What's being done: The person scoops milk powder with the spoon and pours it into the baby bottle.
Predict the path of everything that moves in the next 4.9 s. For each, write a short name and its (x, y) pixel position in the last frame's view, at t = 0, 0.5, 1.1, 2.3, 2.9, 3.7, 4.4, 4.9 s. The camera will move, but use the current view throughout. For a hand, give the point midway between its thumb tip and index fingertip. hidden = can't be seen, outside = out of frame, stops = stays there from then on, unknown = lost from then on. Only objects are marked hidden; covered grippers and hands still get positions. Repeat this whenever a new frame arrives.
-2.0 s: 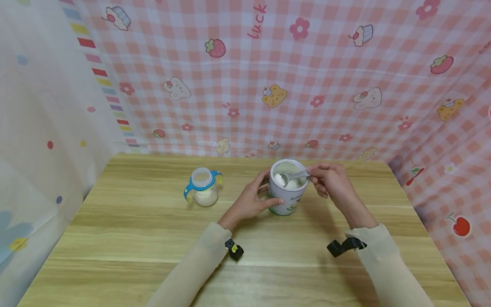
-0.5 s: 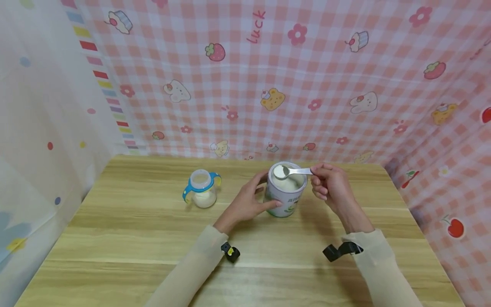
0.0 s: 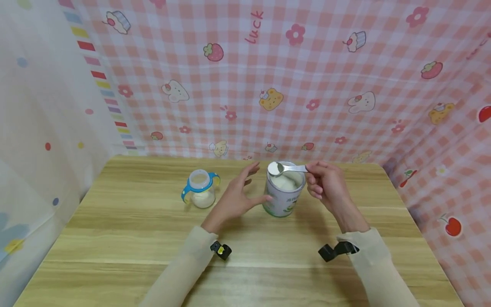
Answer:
metal measuring spoon: (288, 169) (280, 167) (265, 166) (230, 168) (216, 170) (210, 175) (208, 177) (205, 178)
left hand: (263, 177) (251, 170) (227, 165) (200, 176) (200, 182) stops
right hand: (304, 167) (296, 166) (282, 165) (247, 166) (232, 167) (223, 172) (217, 178) (218, 185)

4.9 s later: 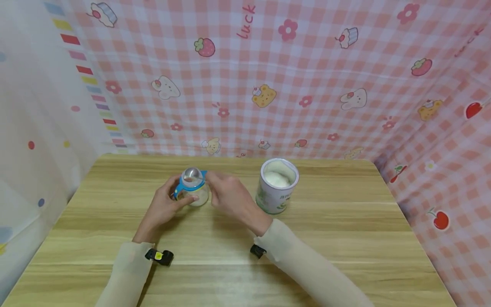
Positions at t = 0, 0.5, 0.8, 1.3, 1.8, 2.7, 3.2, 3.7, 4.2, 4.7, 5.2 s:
metal measuring spoon: (197, 177) (196, 178) (196, 178) (198, 178) (201, 177) (201, 176) (208, 169) (221, 165) (239, 162) (257, 158) (275, 159)
left hand: (195, 184) (196, 184) (195, 184) (195, 184) (195, 184) (195, 183) (194, 182) (190, 173) (193, 168) (201, 165) (216, 164)
right hand: (211, 183) (209, 186) (211, 188) (212, 184) (213, 181) (215, 176) (223, 170) (237, 165) (254, 161) (272, 157) (288, 158)

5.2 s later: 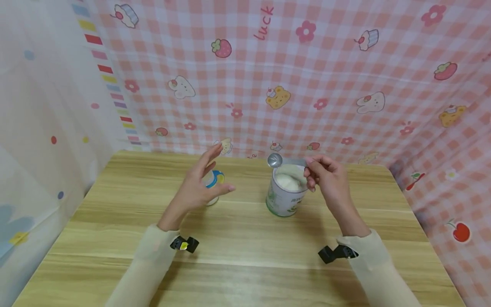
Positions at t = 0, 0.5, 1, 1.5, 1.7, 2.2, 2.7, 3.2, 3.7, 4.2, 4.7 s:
metal measuring spoon: (288, 161) (295, 166) (295, 173) (295, 176) (295, 176) (297, 176) (294, 178) (289, 183) stops
left hand: (228, 164) (242, 169) (255, 176) (269, 184) (273, 185) (280, 184) stops
right hand: (302, 161) (308, 165) (305, 171) (301, 173) (301, 174) (300, 178) (296, 179) (292, 181) (287, 181) (288, 180) (293, 176)

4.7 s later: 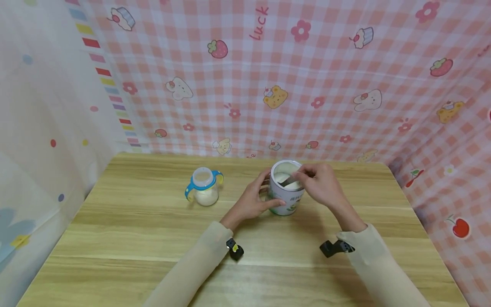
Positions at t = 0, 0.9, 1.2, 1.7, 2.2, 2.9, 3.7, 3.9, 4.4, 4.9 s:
metal measuring spoon: (287, 182) (294, 176) (295, 175) (295, 173) (296, 170) (289, 166) (270, 164) (265, 163) (258, 163) (248, 165)
left hand: (278, 182) (278, 183) (278, 183) (278, 183) (279, 183) (267, 172) (239, 160) (232, 160) (217, 164) (206, 169)
right hand: (291, 175) (304, 171) (305, 171) (307, 171) (308, 169) (303, 165) (285, 163) (281, 161) (274, 161) (264, 163)

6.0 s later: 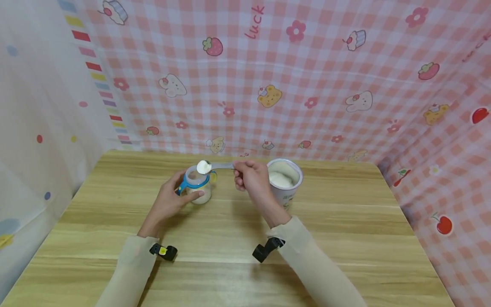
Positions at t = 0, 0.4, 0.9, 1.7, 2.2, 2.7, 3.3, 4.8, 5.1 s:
metal measuring spoon: (216, 166) (212, 167) (208, 169) (204, 172) (203, 174) (201, 175) (200, 177) (208, 173) (208, 172)
right hand: (232, 164) (227, 165) (223, 166) (215, 169) (212, 174) (210, 180) (215, 182) (221, 174) (222, 172)

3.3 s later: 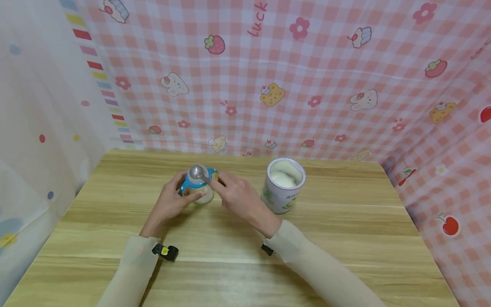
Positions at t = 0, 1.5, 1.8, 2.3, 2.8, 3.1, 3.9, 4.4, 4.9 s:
metal measuring spoon: (203, 177) (210, 173) (210, 172) (214, 170) (227, 165) (238, 163) (279, 161) (291, 166) (289, 171)
left hand: (202, 180) (201, 181) (202, 181) (199, 177) (198, 169) (201, 166) (229, 168) (245, 173) (260, 178)
right hand: (217, 182) (224, 174) (225, 172) (229, 169) (244, 164) (255, 161) (292, 160) (304, 164) (299, 168)

